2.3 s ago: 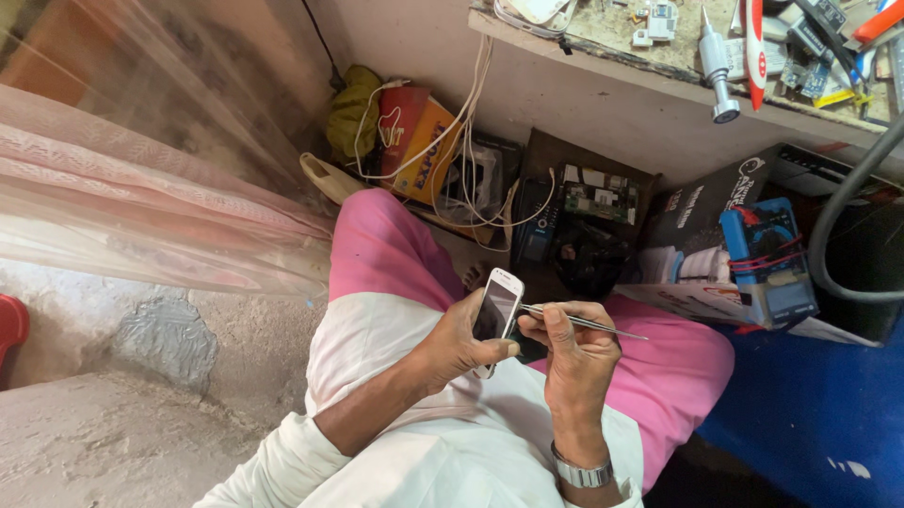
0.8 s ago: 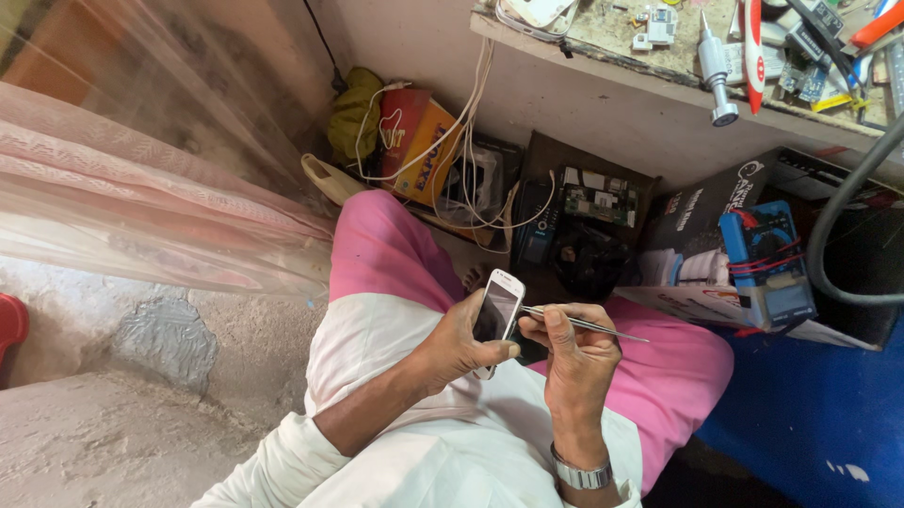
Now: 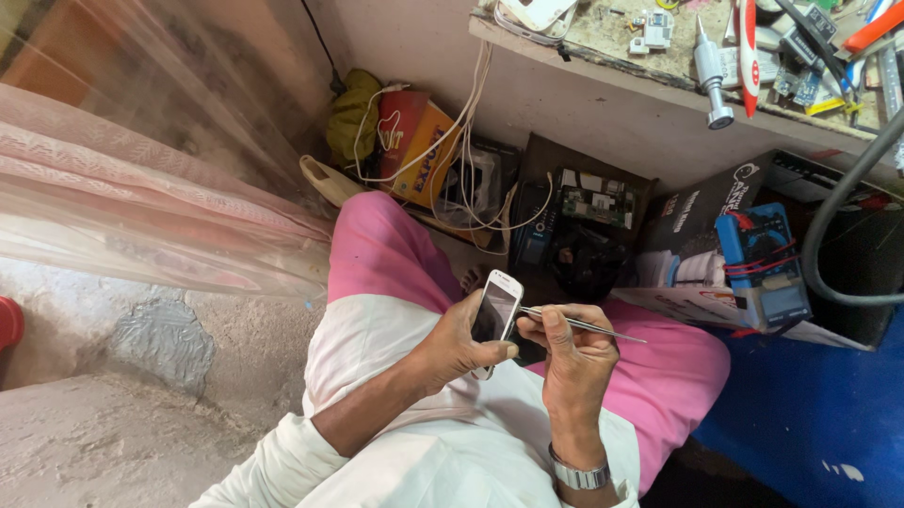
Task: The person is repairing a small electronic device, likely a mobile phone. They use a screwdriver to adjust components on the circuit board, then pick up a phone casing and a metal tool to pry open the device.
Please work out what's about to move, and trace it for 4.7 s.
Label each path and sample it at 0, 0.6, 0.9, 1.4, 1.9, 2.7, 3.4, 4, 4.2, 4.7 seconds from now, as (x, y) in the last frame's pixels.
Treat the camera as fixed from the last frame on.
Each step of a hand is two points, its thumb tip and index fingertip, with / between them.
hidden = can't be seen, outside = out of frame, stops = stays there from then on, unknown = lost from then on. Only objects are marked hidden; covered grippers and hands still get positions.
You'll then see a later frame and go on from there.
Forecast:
white smartphone: (496, 316) (496, 316) (498, 318) (501, 320) (500, 319) (487, 303) (413, 277) (414, 255) (407, 262) (389, 264)
silver flat metal tweezers: (581, 325) (580, 324) (582, 325) (584, 326) (560, 335) (639, 254) outside outside outside outside
phone battery: hidden hidden hidden hidden hidden (591, 277) (882, 41) (899, 10) stops
white phone back cover: (537, 11) (537, 11) (537, 11) (537, 11) (537, 11) (537, 11) (537, 11) (537, 11) (537, 11) outside
left hand: (515, 351)/(510, 313) (515, 352)/(511, 311) (520, 353)/(516, 311) (521, 344)/(517, 320) (517, 352)/(519, 321) (512, 332)/(514, 287) (435, 296)/(429, 265) (435, 273)/(431, 250) (431, 280)/(422, 251) (412, 277)/(404, 254)
right hand: (552, 313)/(554, 307) (553, 313)/(555, 308) (566, 315)/(562, 310) (570, 318)/(546, 314) (520, 335)/(514, 323) (614, 274)/(606, 269) outside (725, 8)/outside (531, 65)/outside (567, 21)/outside

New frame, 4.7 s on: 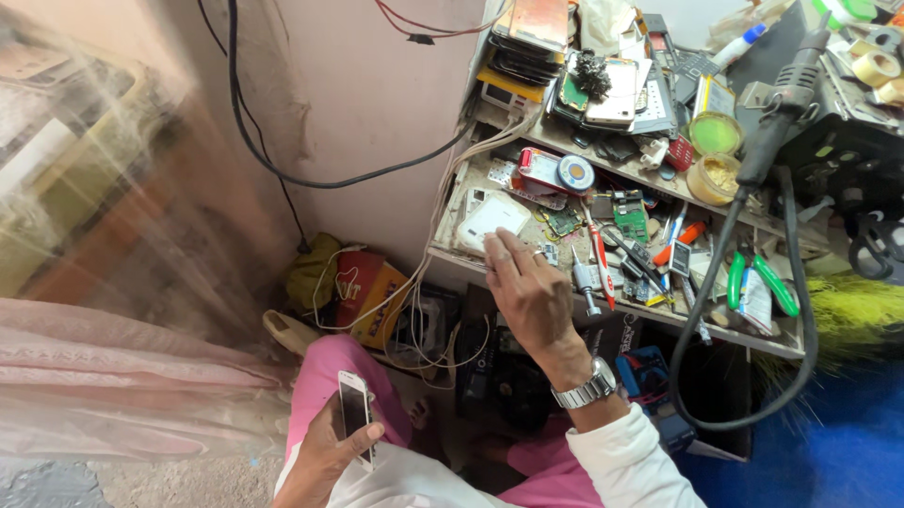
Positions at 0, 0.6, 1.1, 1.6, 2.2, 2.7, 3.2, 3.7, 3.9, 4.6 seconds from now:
white smartphone: (356, 415) (358, 416) (349, 413) (358, 395) (452, 338) (429, 342) (515, 283) (558, 258) stops
silver flat metal tweezers: (571, 216) (562, 198) (649, 70) (636, 104) (679, 310) (636, 261) (668, 234) (644, 223) (635, 223) (657, 223)
dark pointed tweezers: (634, 258) (634, 258) (634, 258) (634, 258) (634, 258) (647, 245) (659, 232) (672, 218) (663, 218) (682, 228)
white phone back cover: (493, 223) (613, 174) (706, 28) (642, 87) (632, 100) stops
left hand: (377, 428)/(367, 402) (379, 424)/(370, 399) (371, 422)/(358, 390) (372, 403)/(374, 381) (454, 341)/(455, 327) (428, 337)/(432, 308) (513, 255)/(528, 254) (563, 230)/(577, 235) (569, 229)/(583, 235) (570, 229)/(585, 233)
right hand: (488, 257)/(489, 233) (607, 207)/(624, 202) (698, 66)/(703, 58) (644, 123)/(654, 78) (647, 305)/(645, 302) (635, 273)/(644, 258) (639, 238)/(643, 243) (622, 221)/(638, 227) (617, 222)/(631, 225) (633, 221)/(643, 229)

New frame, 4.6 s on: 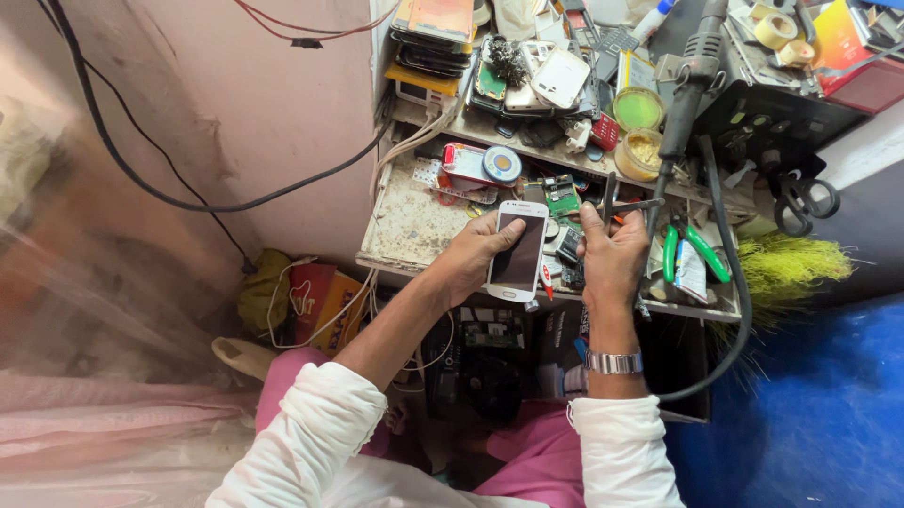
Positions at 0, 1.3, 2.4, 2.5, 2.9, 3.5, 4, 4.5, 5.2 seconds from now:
white smartphone: (517, 251) (424, 270) (439, 277) stops
silver flat metal tweezers: (609, 203) (551, 323) (492, 329) (490, 330) (484, 341) (429, 375) (428, 382) (426, 380) (530, 321)
dark pointed tweezers: (634, 206) (508, 310) (490, 321) (491, 321) (489, 332) (449, 352) (450, 354) (451, 355) (502, 312)
left hand: (520, 222)/(537, 223) (421, 275)/(400, 269) (412, 298)/(418, 283) (416, 297)/(418, 283) (418, 296)/(418, 283) (422, 294)/(414, 280) stops
right hand: (584, 205)/(596, 211) (491, 309)/(500, 300) (465, 315)/(472, 309) (465, 317)/(473, 311) (463, 321)/(472, 314) (444, 338)/(439, 332) (448, 343)/(437, 336) (448, 346)/(434, 336) (484, 316)/(487, 303)

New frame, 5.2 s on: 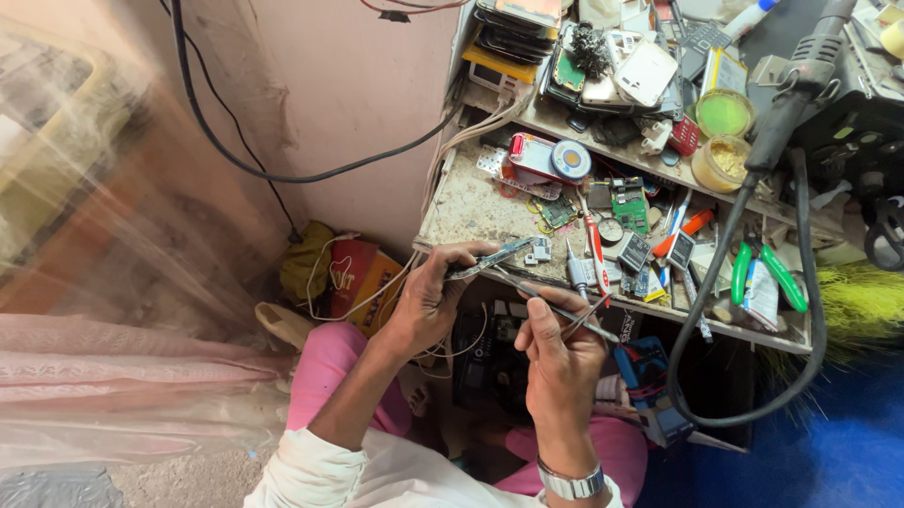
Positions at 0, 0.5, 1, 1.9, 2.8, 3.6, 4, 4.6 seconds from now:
white smartphone: (490, 260) (490, 260) (488, 260) (488, 261) (475, 252) (366, 272) (340, 330) (357, 350)
silver flat metal tweezers: (583, 317) (578, 309) (578, 310) (574, 316) (701, 272) (642, 224) (651, 230) hidden
dark pointed tweezers: (557, 305) (537, 292) (544, 299) (547, 302) (700, 282) hidden hidden hidden
left hand: (475, 273)/(469, 261) (476, 274)/(470, 261) (474, 273)/(469, 261) (475, 274)/(469, 262) (464, 266)/(458, 253) (351, 293)/(332, 280) (326, 351)/(308, 335) (342, 369)/(327, 353)
right hand: (536, 306)/(540, 295) (537, 298)/(534, 289) (530, 298)/(532, 289) (528, 298)/(530, 292) (665, 274)/(652, 274) (641, 242)/(655, 225) (657, 246)/(665, 240) (552, 176)/(596, 153)

